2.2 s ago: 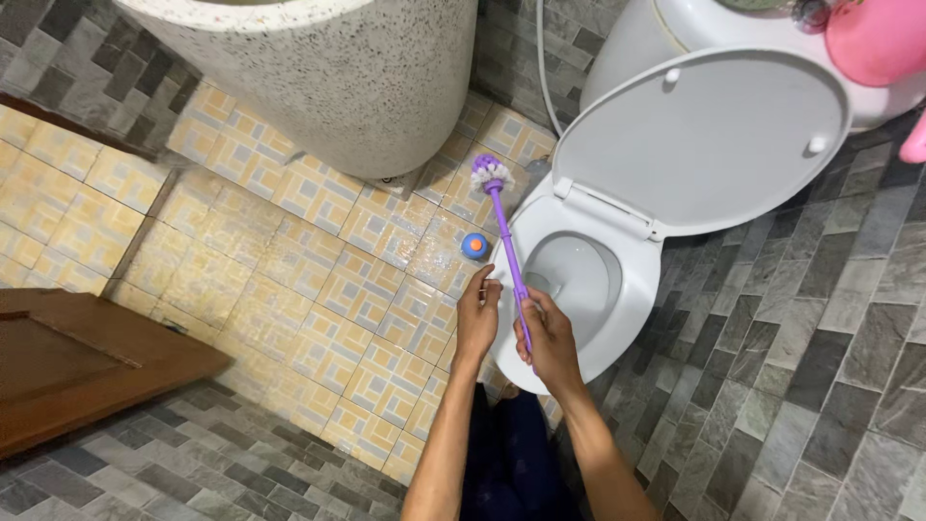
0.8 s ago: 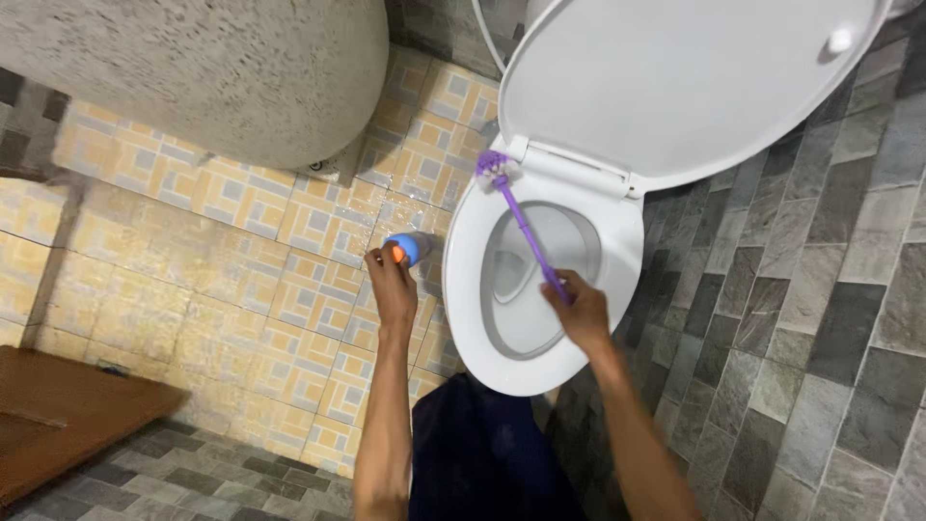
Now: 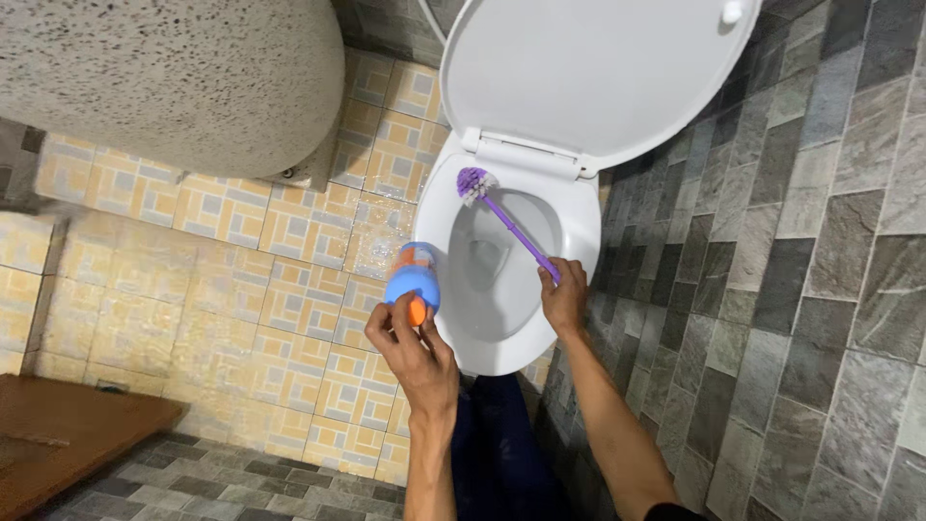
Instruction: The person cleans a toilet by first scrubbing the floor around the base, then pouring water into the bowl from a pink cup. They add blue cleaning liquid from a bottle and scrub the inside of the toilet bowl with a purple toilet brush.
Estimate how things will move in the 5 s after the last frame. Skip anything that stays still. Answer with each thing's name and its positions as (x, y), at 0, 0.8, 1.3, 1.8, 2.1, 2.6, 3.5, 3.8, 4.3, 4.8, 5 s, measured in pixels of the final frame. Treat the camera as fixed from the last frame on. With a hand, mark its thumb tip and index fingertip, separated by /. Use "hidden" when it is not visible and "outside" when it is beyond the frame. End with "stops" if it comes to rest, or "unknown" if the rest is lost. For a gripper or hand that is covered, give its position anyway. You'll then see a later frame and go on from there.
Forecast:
purple toilet brush: (515, 230) (535, 253) (537, 211) (527, 179) (558, 167) (554, 175) stops
blue cleaner bottle: (412, 279) (485, 292) (488, 289) (503, 270) (506, 259) (510, 253) (553, 299) (543, 296) (531, 315) stops
orange bottle cap: (415, 310) (490, 318) (492, 316) (509, 296) (513, 284) (517, 276) (561, 279) (554, 280) (531, 266) (518, 265) (510, 268)
left hand: (429, 317)/(413, 290) (495, 329)/(490, 302) (497, 324)/(494, 297) (514, 306)/(512, 278) (518, 295)/(515, 266) (523, 286)/(519, 258) (571, 292)/(571, 264) (592, 284)/(567, 252) (542, 276)/(529, 250) (531, 266)/(514, 252) (530, 265)/(508, 253)
right hand: (541, 267)/(548, 261) (545, 270)/(551, 263) (548, 225)/(552, 215) (543, 190)/(548, 182) (570, 187)/(576, 178) (557, 199)/(584, 177) (523, 314)/(545, 274) (534, 310)/(555, 285) (516, 333)/(540, 289) stops

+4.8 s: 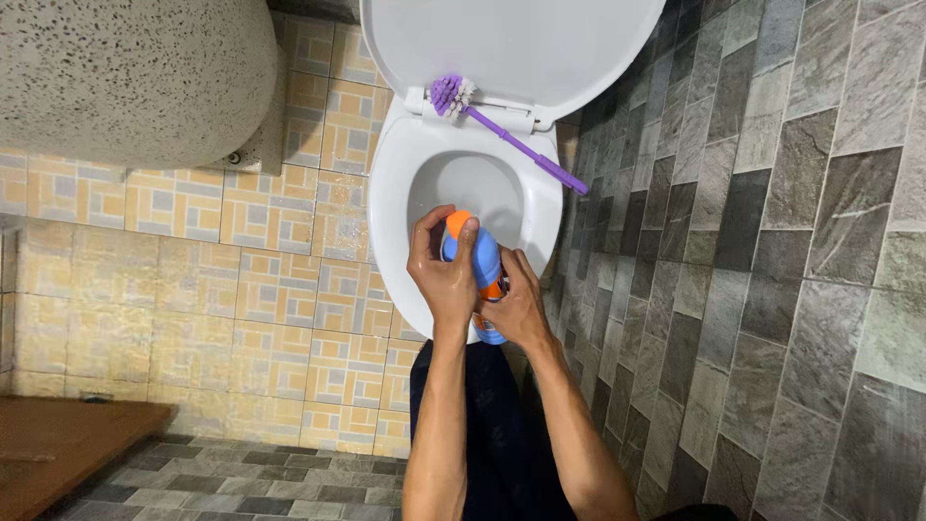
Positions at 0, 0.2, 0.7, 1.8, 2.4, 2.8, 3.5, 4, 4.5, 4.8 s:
blue cleaner bottle: (485, 278) (486, 278) (487, 275) (506, 252) (503, 246) (505, 238) (505, 237) (505, 248) (512, 251) (497, 260)
orange bottle cap: (459, 223) (452, 227) (443, 221) (471, 252) (472, 254) (474, 254) (475, 253) (473, 262) (478, 260) (464, 264)
left hand: (472, 221)/(455, 210) (471, 221)/(449, 212) (458, 215)/(447, 203) (478, 242)/(478, 235) (479, 245)/(479, 238) (481, 244)/(482, 236) (482, 244)/(484, 236) (480, 252)/(482, 245) (485, 251)/(487, 244) (468, 254)/(470, 247)
right hand: (467, 297)/(487, 246) (472, 299)/(486, 248) (470, 279)/(489, 243) (490, 238)/(504, 226) (483, 231)/(499, 219) (484, 222)/(498, 214) (484, 218)/(497, 217) (483, 233)/(498, 228) (490, 236)/(504, 232) (475, 248)/(490, 238)

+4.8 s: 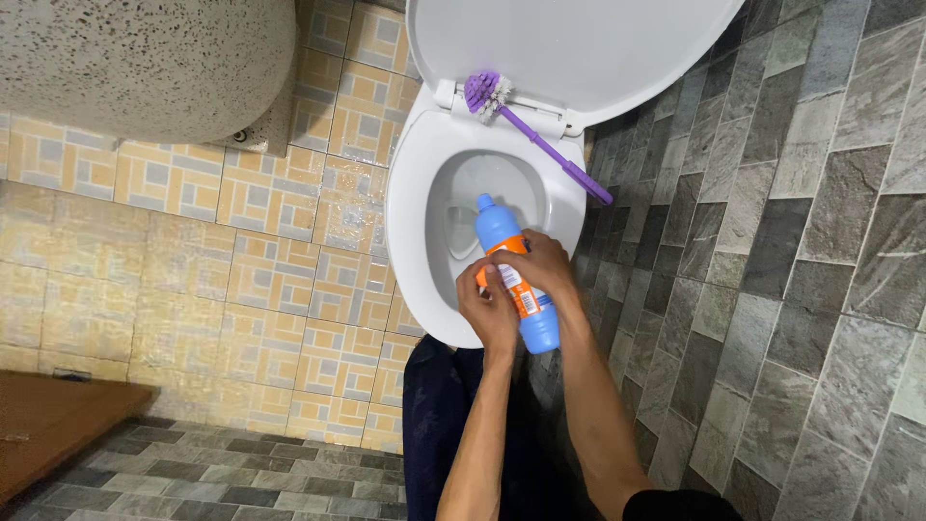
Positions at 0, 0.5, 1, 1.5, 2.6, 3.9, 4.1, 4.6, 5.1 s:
blue cleaner bottle: (515, 274) (526, 352) (539, 313) (513, 292) (493, 256) (448, 258) (432, 258) (456, 262) (534, 273)
orange bottle cap: (483, 276) (474, 283) (495, 285) (484, 235) (489, 230) (449, 231) (438, 235) (459, 234) (550, 260)
left hand: (490, 266)/(491, 259) (481, 275)/(477, 266) (503, 276)/(498, 269) (494, 235)/(486, 227) (521, 225)/(492, 226) (449, 246)/(405, 231) (446, 243)/(404, 238) (471, 239)/(436, 238) (554, 274)/(523, 234)
right hand: (494, 259)/(509, 249) (510, 321)/(514, 305) (523, 288)/(538, 288) (501, 295)/(517, 270) (492, 270)/(515, 238) (447, 260)/(456, 245) (438, 269)/(453, 249) (460, 263)/(475, 252) (518, 283)/(548, 266)

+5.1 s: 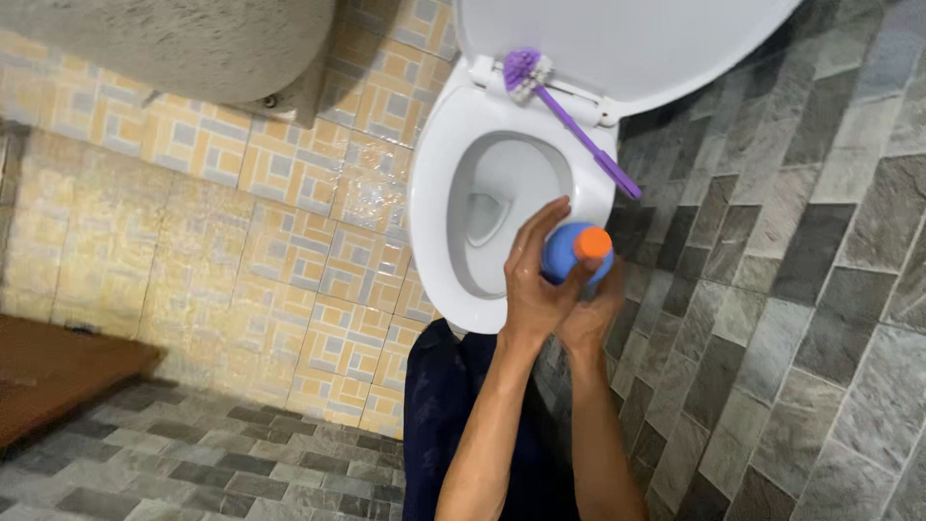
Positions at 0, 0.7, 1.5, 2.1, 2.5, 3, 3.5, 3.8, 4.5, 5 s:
purple toilet brush: (570, 123) (570, 123) (570, 123) (570, 123) (570, 123) (570, 123) (570, 132) (561, 186) (540, 212) (547, 211)
blue cleaner bottle: (574, 256) (657, 279) (668, 277) (609, 261) (591, 264) stops
orange bottle cap: (592, 245) (661, 290) (672, 284) (608, 265) (589, 268) stops
left hand: (599, 256)/(569, 214) (656, 282)/(645, 242) (688, 288)/(669, 262) (620, 269)/(606, 255) (610, 276)/(594, 256) (632, 289)/(614, 271) (610, 270)/(611, 259) (576, 269)/(576, 257) (529, 279)/(522, 267) (520, 280)/(510, 264)
right hand: (554, 267)/(586, 252) (632, 275)/(685, 262) (654, 282)/(685, 279) (603, 267)/(622, 260) (590, 271)/(600, 263) (639, 287)/(649, 273) (615, 188)/(631, 175) (581, 257)/(585, 254) (557, 231)/(551, 225) (559, 233)/(557, 217)

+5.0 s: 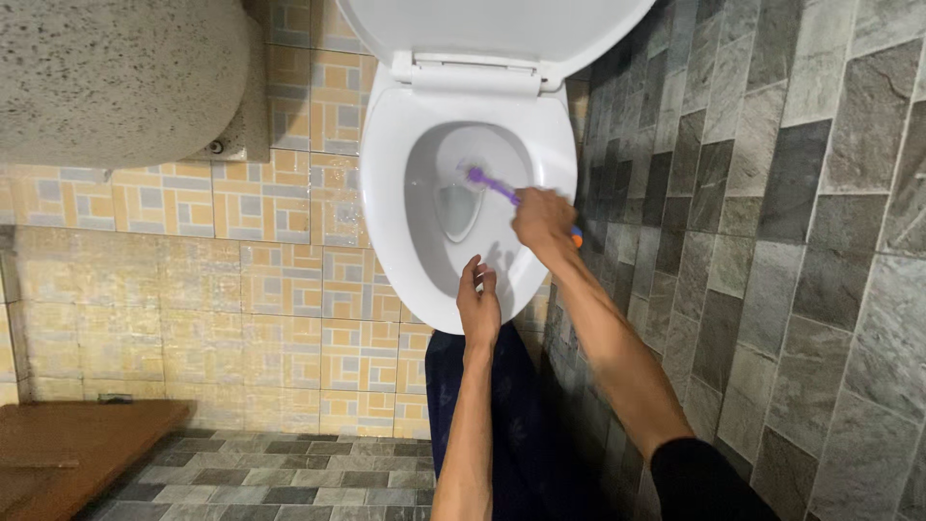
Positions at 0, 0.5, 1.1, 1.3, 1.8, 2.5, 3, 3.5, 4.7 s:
purple toilet brush: (508, 192) (492, 196) (507, 179) (491, 203) (473, 191) (466, 258) (487, 213) (488, 206) (467, 256)
left hand: (488, 271)/(478, 256) (488, 275)/(477, 260) (469, 278)/(457, 265) (472, 282)/(458, 268) (466, 283)/(456, 269) (438, 283)/(439, 272) (450, 282)/(449, 276) stops
right hand: (520, 212)/(515, 196) (508, 218)/(503, 205) (519, 200)/(518, 191) (501, 222)/(504, 214) (486, 219)/(484, 210) (479, 282)/(477, 268) (496, 233)/(495, 223) (499, 223)/(500, 214) (477, 285)/(475, 272)

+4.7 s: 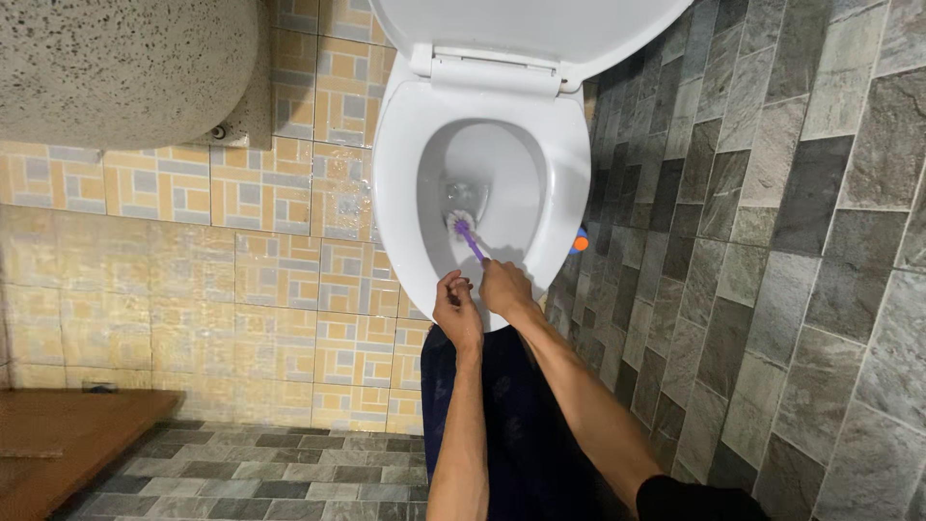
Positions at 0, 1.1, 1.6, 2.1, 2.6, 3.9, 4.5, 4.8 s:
purple toilet brush: (479, 253) (457, 229) (461, 230) (459, 241) (481, 260) (493, 290) (513, 250) (530, 242)
left hand: (459, 282)/(459, 273) (436, 286)/(442, 277) (435, 286)/(443, 277) (444, 283)/(446, 276) (446, 284)/(447, 276) (479, 275)/(473, 261) stops
right hand: (489, 283)/(486, 270) (469, 271)/(467, 248) (473, 264)/(469, 245) (471, 280)/(470, 260) (497, 288)/(491, 279) (500, 322)/(499, 314) (522, 286)/(521, 269) (542, 274)/(542, 261)

